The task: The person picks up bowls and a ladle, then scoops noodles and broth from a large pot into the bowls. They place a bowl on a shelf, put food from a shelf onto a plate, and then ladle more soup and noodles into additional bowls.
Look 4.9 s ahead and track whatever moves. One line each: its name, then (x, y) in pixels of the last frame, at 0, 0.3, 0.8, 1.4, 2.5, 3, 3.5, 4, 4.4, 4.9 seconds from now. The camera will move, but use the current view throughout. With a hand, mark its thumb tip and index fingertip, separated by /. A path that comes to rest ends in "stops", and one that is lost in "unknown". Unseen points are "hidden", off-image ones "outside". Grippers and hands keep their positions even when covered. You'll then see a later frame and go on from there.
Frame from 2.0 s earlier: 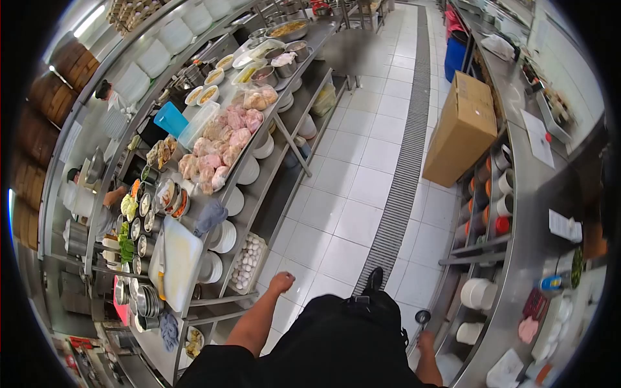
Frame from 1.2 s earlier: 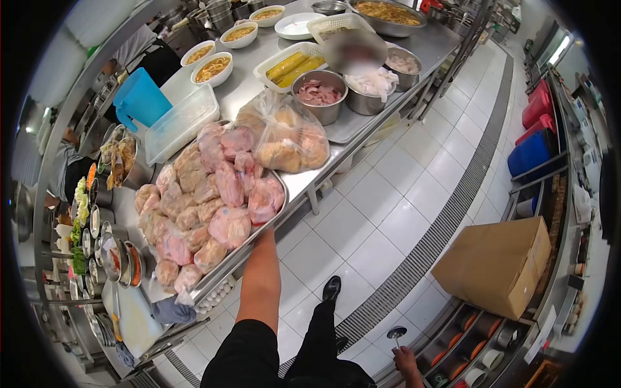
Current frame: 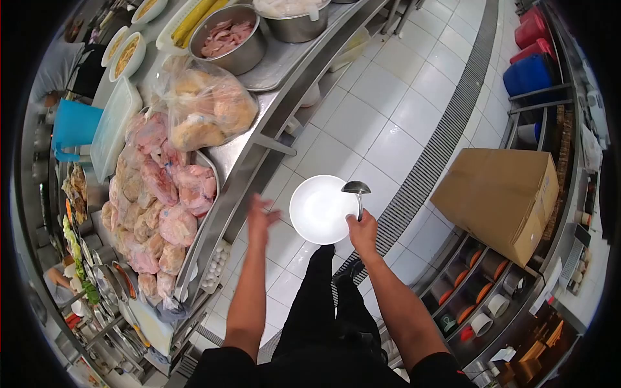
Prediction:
small steel ladle: (358, 195) (376, 199) (406, 239) (424, 238) (536, 185) outside outside outside hidden outside
white bowl: (323, 210) (340, 211) (373, 247) (389, 241) (522, 170) outside outside outside stops
white bowl: hidden hidden hidden (242, 179) (434, 113) outside outside outside outside outside
left hand: (257, 194)/(258, 193) (217, 172)/(219, 171) (216, 170)/(216, 169) (229, 191)/(228, 186) (417, 132)/(404, 107) outside outside outside outside outside
right hand: (350, 213)/(352, 213) (367, 216)/(369, 215) (396, 254)/(396, 251) (406, 253)/(406, 250) (523, 190)/(522, 185) outside/(487, 1) outside outside unknown

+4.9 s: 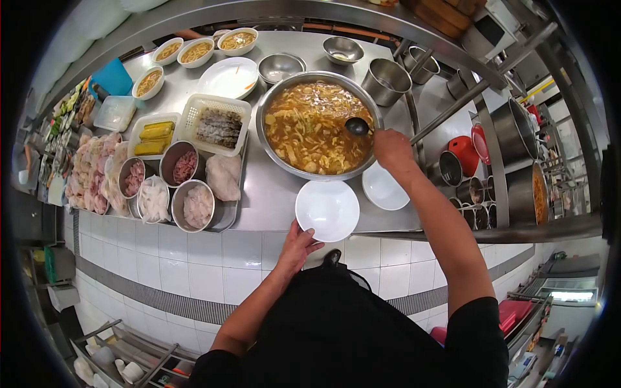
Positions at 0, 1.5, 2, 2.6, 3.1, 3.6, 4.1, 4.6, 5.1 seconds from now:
small steel ladle: (367, 130) hidden (390, 133) (355, 141) (369, 134) (365, 131) (414, 172) (408, 188) (390, 189)
white bowl: (327, 210) (327, 214) (332, 230) (336, 227) (345, 235) (351, 226) (340, 221) stops
left hand: (312, 227)/(306, 214) (310, 232)/(307, 214) (313, 253)/(310, 230) (317, 246)/(314, 227) (330, 253)/(322, 234) (339, 252)/(329, 233) (327, 245)/(320, 226) stops
right hand: (384, 136)/(384, 136) (372, 131)/(371, 135) (398, 117)/(391, 122) (378, 153)/(365, 145) (386, 150)/(375, 140) (384, 144)/(373, 133) (437, 175)/(429, 172) (428, 193)/(422, 190) (418, 200)/(413, 201)

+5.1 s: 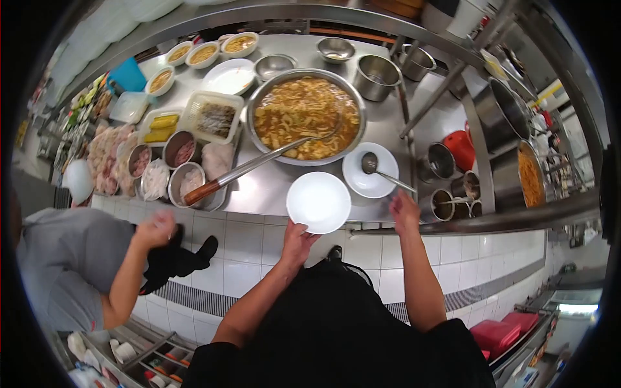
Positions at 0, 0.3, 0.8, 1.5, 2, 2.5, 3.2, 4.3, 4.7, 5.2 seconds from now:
white bowl: (318, 203) (292, 222) (253, 250) (250, 191) (234, 154) (268, 108) (296, 97) (246, 181) (256, 185) (258, 184)
large wooden-handled ladle: (262, 161) (262, 161) (286, 170) (358, 166) (376, 153) (381, 132) (361, 140) (388, 154) (379, 161) (380, 168)
left hand: (306, 224)/(302, 208) (287, 240)/(283, 221) (248, 276)/(243, 257) (238, 220)/(237, 200) (224, 179)/(216, 164) (262, 122)/(243, 113) (282, 114)/(278, 101) (239, 205)/(234, 190) (253, 207)/(247, 197) (246, 227)/(248, 226)
right hand: (401, 190)/(397, 192) (297, 175)/(286, 187) (261, 179)/(265, 179) (370, 179)/(374, 178) (394, 163)/(384, 164) (411, 150)/(398, 152) (376, 193)/(374, 157) (404, 187)/(396, 171) (386, 197)/(389, 173) (396, 191)/(390, 183)

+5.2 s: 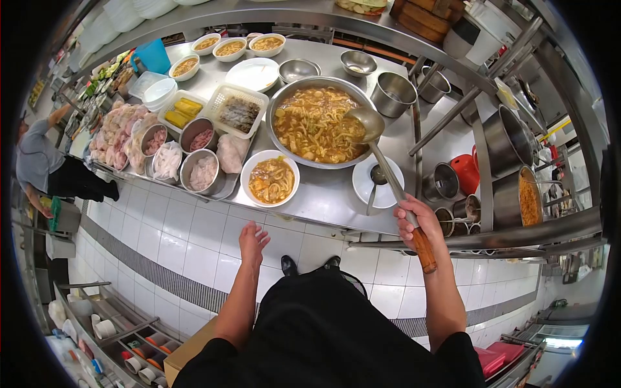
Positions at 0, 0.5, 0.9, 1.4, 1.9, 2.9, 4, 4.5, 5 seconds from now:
white bowl: (377, 181) (377, 181) (377, 181) (377, 181) (377, 181) (377, 181) (377, 181) (377, 181) (370, 194)
large wooden-handled ladle: (390, 178) (404, 173) (368, 187) (319, 210) (325, 214) (409, 172) (401, 167) (382, 150) (382, 163)
left hand: (251, 220)/(253, 220) (256, 268)/(256, 268) (260, 262)/(260, 260) (262, 267)/(262, 266) (288, 256)/(286, 251) (367, 206)/(364, 216) (430, 193)/(427, 184) (360, 191)/(347, 188) (354, 204)/(346, 193)
right hand: (403, 200)/(398, 193) (422, 194)/(414, 189) (400, 221)/(384, 206) (345, 257)/(344, 225) (356, 254)/(344, 232) (423, 194)/(414, 184) (414, 193)/(403, 181) (386, 181)/(392, 160) (392, 174)/(392, 175)

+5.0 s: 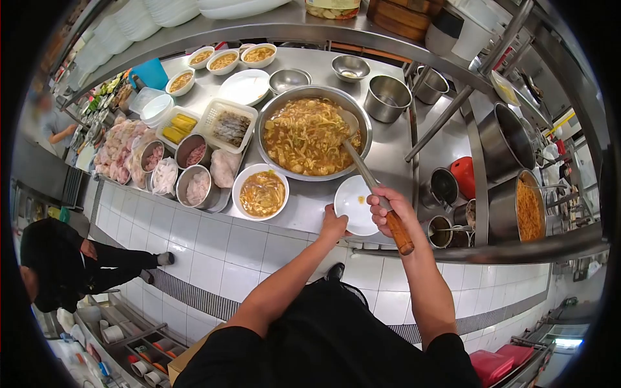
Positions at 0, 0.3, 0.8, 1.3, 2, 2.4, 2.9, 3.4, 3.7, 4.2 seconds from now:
white bowl: (360, 205) (344, 224) (316, 232) (271, 149) (309, 126) (313, 127) (284, 109) (268, 117) (262, 121) (298, 123)
large wooden-handled ladle: (365, 175) (374, 175) (376, 173) (397, 163) (376, 181) (381, 175) (374, 191) (362, 195) (388, 184) (380, 174)
left hand: (345, 215)/(338, 204) (325, 234)/(322, 218) (292, 233)/(293, 224) (251, 152)/(253, 147) (285, 126)/(294, 126) (289, 126)/(298, 126) (262, 114)/(267, 112) (247, 122)/(249, 120) (242, 125)/(245, 123) (275, 125)/(283, 124)
right hand: (376, 186)/(377, 187) (388, 188)/(389, 190) (392, 185)/(381, 183) (421, 185)/(400, 179) (388, 223)/(387, 194) (392, 231)/(401, 194) (375, 229)/(386, 205) (375, 211)/(377, 212) (402, 203)/(403, 203) (394, 206)/(381, 186)

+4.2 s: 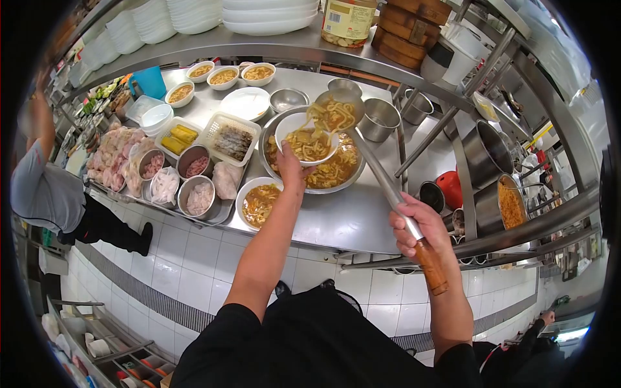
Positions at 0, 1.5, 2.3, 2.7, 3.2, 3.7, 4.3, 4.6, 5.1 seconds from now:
white bowl: (307, 139) (198, 196) (171, 274) (208, 334) outside outside outside outside (506, 349)
white bowl: (260, 203) (260, 203) (260, 205) (262, 208) (258, 275) outside outside outside outside
large wooden-handled ladle: (384, 182) (350, 177) (352, 179) (352, 179) hidden hidden hidden hidden hidden
left hand: (285, 139)/(290, 139) (173, 213)/(188, 201) (155, 298)/(163, 281) (203, 364)/(204, 343) outside outside outside (496, 385)/outside (511, 340)/(506, 343)
right hand: (403, 203)/(389, 189) (355, 201)/(359, 181) (283, 201)/(279, 208) (279, 207)/(272, 212) (272, 254)/(268, 255) outside outside outside outside

